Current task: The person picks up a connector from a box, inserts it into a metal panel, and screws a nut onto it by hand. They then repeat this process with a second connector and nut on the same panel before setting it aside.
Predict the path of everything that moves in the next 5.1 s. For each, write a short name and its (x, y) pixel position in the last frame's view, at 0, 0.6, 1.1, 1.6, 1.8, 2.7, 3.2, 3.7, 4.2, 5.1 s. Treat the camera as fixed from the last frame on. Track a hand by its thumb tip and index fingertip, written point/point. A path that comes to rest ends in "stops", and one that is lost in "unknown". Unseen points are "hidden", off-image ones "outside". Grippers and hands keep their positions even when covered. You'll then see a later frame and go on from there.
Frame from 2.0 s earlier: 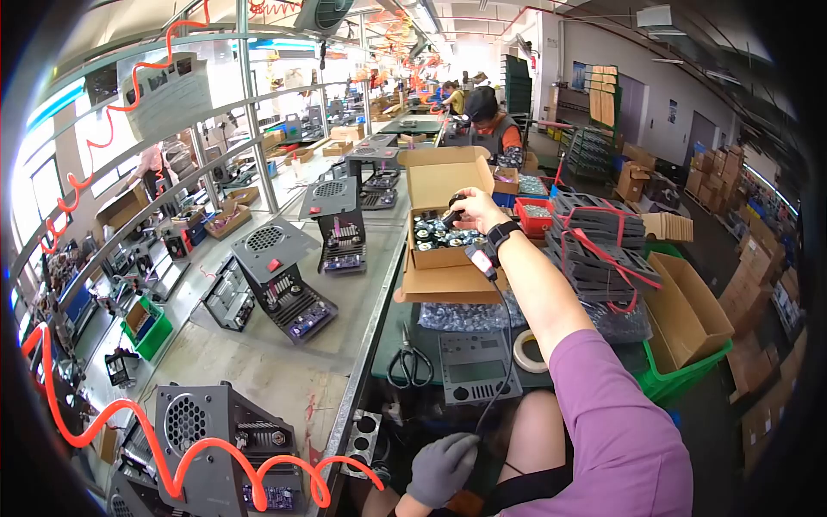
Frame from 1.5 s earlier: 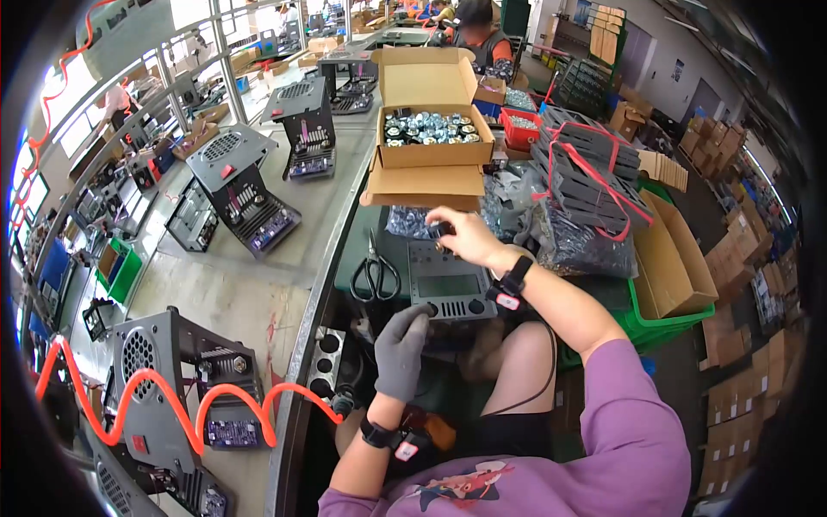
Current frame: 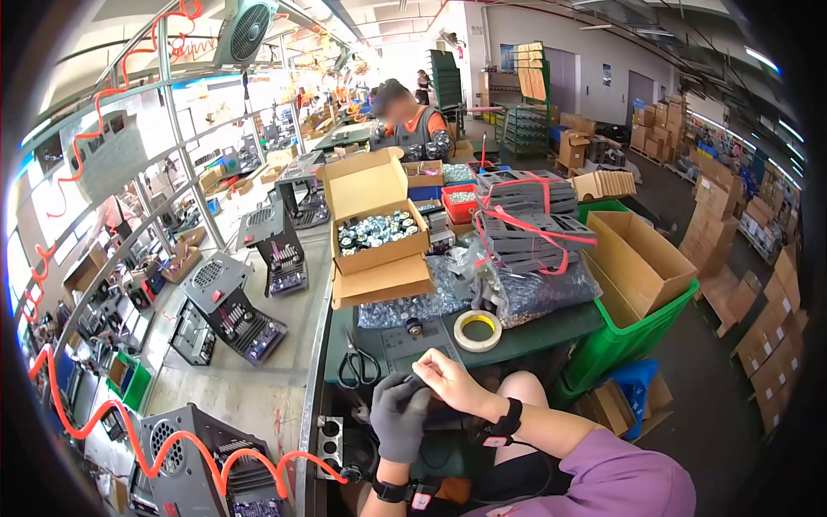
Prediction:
black connector with brass core: (413, 380) (397, 365) (400, 363) (403, 381) (397, 389) (413, 384) stops
silver hex nut: hidden (398, 358) (398, 355) (402, 376) (397, 383) (410, 376) (406, 381) (411, 382) (416, 383) hidden
left hand: (424, 391)/(413, 384) (382, 373)/(396, 364) (402, 373)/(402, 363) (392, 388)/(402, 380) (385, 397)/(396, 391) (399, 395)/(410, 381) (400, 390)/(411, 384) (415, 392)/(423, 387) (408, 394)/(419, 385) (408, 394)/(421, 384)
right hand: (416, 369)/(419, 371) (425, 348)/(425, 328) (407, 358)/(404, 351) (403, 391)/(407, 376) (402, 396)/(406, 382) (411, 381)/(416, 378) (412, 385)/(408, 377) (418, 380)/(429, 377) (419, 387)/(416, 382) (413, 390)/(428, 383)

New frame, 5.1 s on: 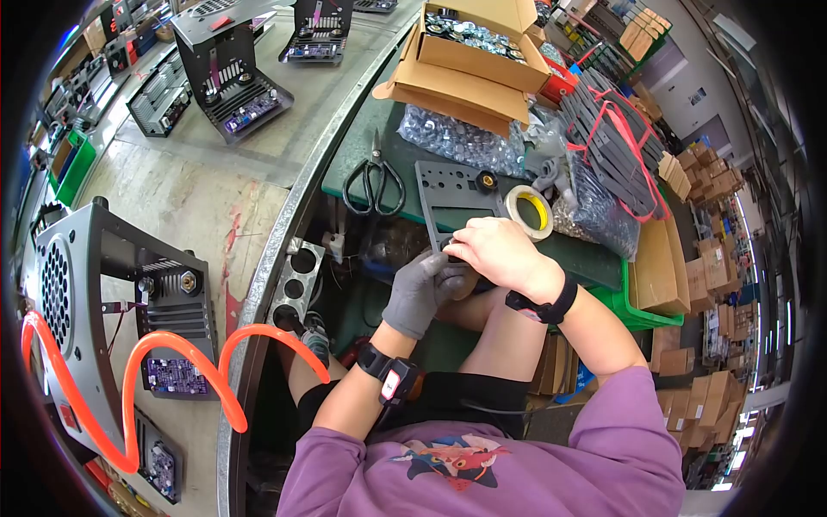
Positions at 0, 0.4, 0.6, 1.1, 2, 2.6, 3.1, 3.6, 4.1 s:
black connector with brass core: (486, 182) (486, 182) (486, 182) (486, 182) (490, 214) (490, 252) (490, 231) (490, 216) (489, 214)
silver hex nut: hidden hidden hidden hidden hidden hidden (490, 225) (501, 210) (510, 198)
left hand: (437, 254)/(456, 248) (445, 259)/(455, 255) (445, 260)/(457, 252) (440, 256)/(456, 247) (468, 252)/(455, 233) (491, 270)/(480, 251) (456, 228)/(477, 221) (457, 217)/(478, 211) (461, 215)/(479, 209)
right hand: (448, 252)/(466, 250) (452, 236)/(473, 242) (462, 229)/(463, 213) (491, 245)/(475, 244) (483, 224)/(488, 193) (497, 228)/(484, 239) (500, 231)/(515, 177) (498, 224)/(500, 196) (517, 201)/(523, 173)

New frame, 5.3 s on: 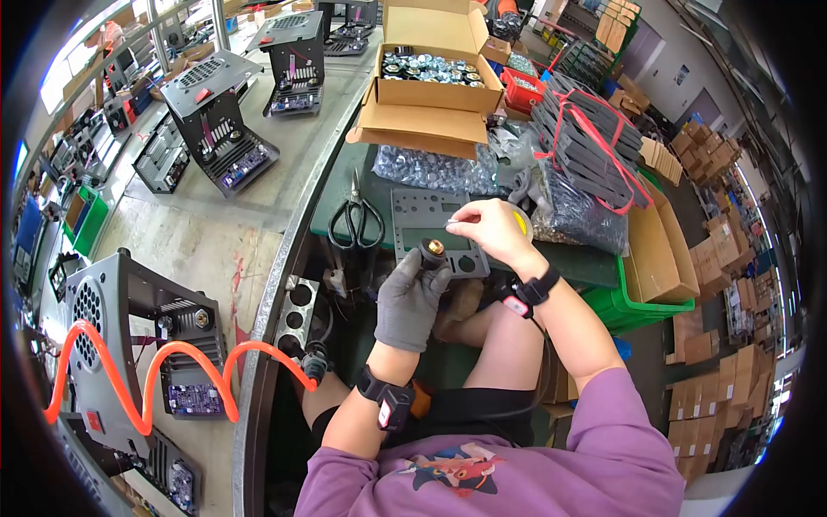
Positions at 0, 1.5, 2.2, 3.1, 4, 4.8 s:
grey metal panel: (435, 233) (439, 242) (443, 250) (438, 255) (413, 261) (479, 237)
black connector with brass core: hidden (415, 268) (419, 285) (427, 305) (422, 329) (448, 311)
black connector with brass core: (433, 252) (468, 277) (474, 285) (487, 284) (483, 287) hidden
silver hex nut: hidden (415, 267) (419, 284) (427, 305) (423, 330) (448, 311)
silver hex nut: (452, 224) (477, 285) (489, 282) (485, 283) (484, 285) hidden
left hand: (407, 257)/(423, 248) (448, 290)/(463, 276) (461, 294)/(479, 291) (474, 309)/(487, 301) (480, 319)/(483, 298) (493, 315)/(500, 290)
right hand: (452, 234)/(456, 227) (474, 304)/(482, 294) (486, 299)/(493, 287) (488, 293)/(487, 274) (502, 279)/(504, 275) (533, 323)/(540, 286)

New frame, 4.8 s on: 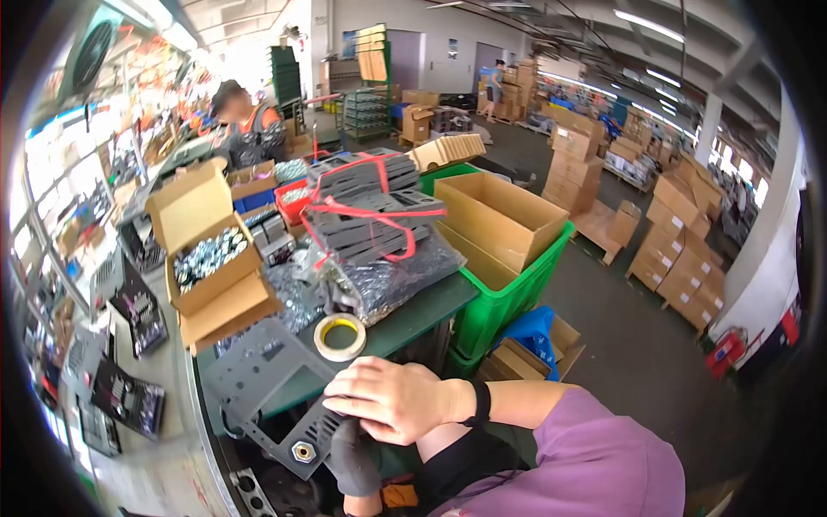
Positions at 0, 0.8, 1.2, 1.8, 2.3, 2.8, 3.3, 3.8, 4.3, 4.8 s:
grey metal panel: (278, 394) (493, 194) hidden hidden hidden hidden hidden hidden hidden hidden
red plastic strap: (368, 217) (368, 217) (368, 217) (382, 216) (415, 241) (401, 227) (411, 228) stops
grey metal panel: hidden hidden hidden hidden hidden hidden hidden (376, 211) (259, 415) (280, 384)
left hand: (350, 426)/(345, 403) (373, 394)/(355, 371) (281, 389)/(271, 380) (328, 432)/(324, 425) (336, 433)/(334, 425) (336, 438)/(333, 429) (354, 419)/(352, 410) (317, 418)/(319, 407) (277, 438)/(278, 412) (302, 409)/(322, 402)
right hand: (367, 421)/(333, 403) (487, 166)/(492, 159) (364, 199)/(364, 196) (310, 231)/(315, 224) (461, 254)/(469, 259) (416, 202)/(423, 198) (338, 231)/(347, 217) (328, 223)/(328, 222) (333, 417)/(314, 412) (201, 257)/(196, 250)

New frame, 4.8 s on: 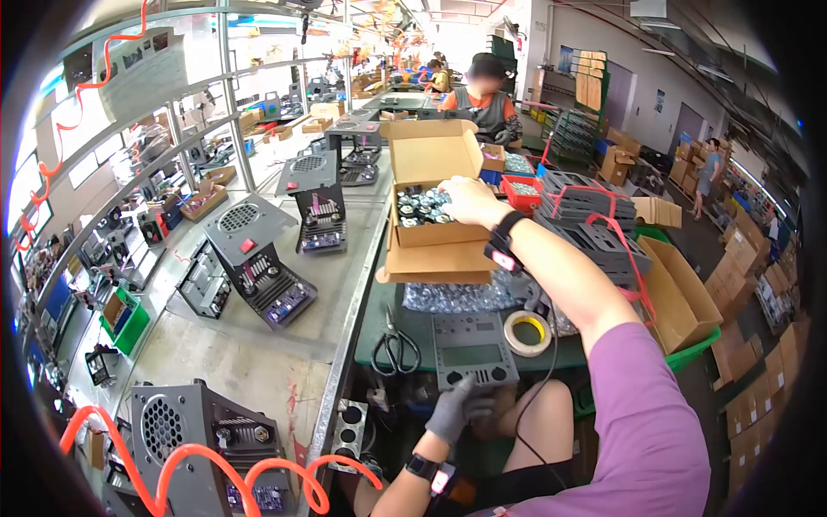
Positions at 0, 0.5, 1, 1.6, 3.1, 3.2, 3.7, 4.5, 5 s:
black connector with brass core: hidden hidden hidden hidden (472, 417) (475, 418) (478, 406) (471, 361) (426, 344)
silver hex nut: hidden hidden hidden hidden hidden hidden (486, 401) (475, 357) hidden
left hand: (468, 378)/(482, 380) (441, 392)/(445, 386) (441, 396)/(447, 389) (436, 395)/(442, 386) (482, 431)/(458, 404) (481, 432)/(461, 409) (488, 421)/(480, 408) (450, 366)/(466, 357) (414, 351)/(424, 341)
right hand: (448, 203)/(442, 194) (409, 195)/(409, 191) (416, 204)/(406, 202) (407, 217)/(407, 199) (477, 429)/(476, 396) (480, 428)/(478, 397) (500, 400)/(486, 387) (478, 364)/(476, 331) (487, 346)/(488, 338)

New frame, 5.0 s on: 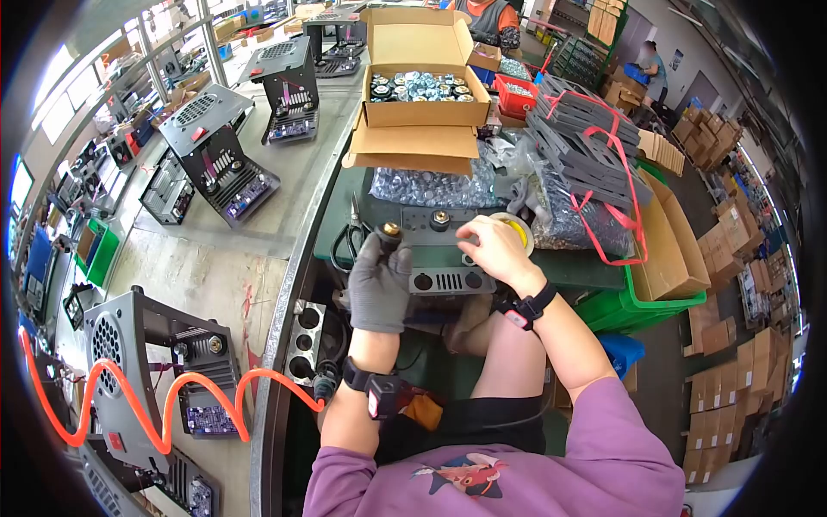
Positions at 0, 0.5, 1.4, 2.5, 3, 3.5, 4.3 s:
black connector with brass core: (389, 237) (412, 273) (426, 281) (432, 288) (438, 291) (441, 295) (444, 304)
silver hex nut: hidden hidden (458, 243) (449, 279) (454, 280) (447, 289) hidden
left hand: (374, 244)/(387, 232) (389, 275)/(406, 269) (406, 284)/(420, 276) (412, 289)/(430, 280) (416, 294)/(437, 285) (422, 300)/(446, 290) (427, 309)/(445, 299)
right hand: (461, 247)/(462, 238) (470, 262)/(475, 250) (453, 236)/(462, 238) (440, 289)/(446, 285) (449, 290)/(455, 285) (447, 300)/(453, 293) (450, 305)/(436, 293)

